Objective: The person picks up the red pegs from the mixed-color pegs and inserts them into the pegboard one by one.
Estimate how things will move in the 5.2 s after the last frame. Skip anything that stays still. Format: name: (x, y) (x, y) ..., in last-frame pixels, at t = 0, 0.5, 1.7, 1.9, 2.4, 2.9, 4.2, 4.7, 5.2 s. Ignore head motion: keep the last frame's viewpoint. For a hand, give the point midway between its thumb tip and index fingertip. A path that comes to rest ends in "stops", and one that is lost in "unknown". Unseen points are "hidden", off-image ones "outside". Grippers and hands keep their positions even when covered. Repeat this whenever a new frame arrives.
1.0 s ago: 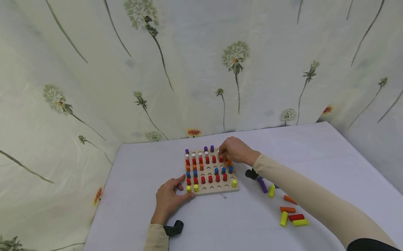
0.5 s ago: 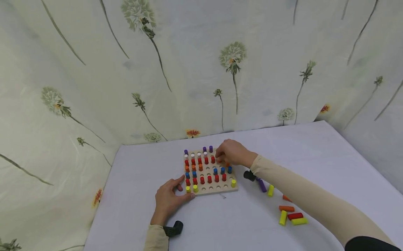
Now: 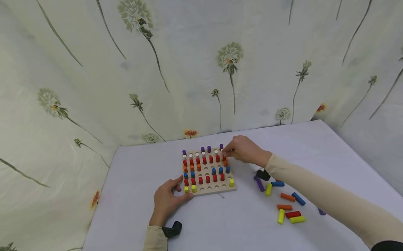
red peg: (293, 214) (293, 214) (286, 210) (283, 202) (272, 186) (259, 177) (231, 175) stops
right hand: (231, 154) (273, 190) (290, 210) (286, 202) (275, 184) (266, 175) (238, 171) (235, 175) (234, 175)

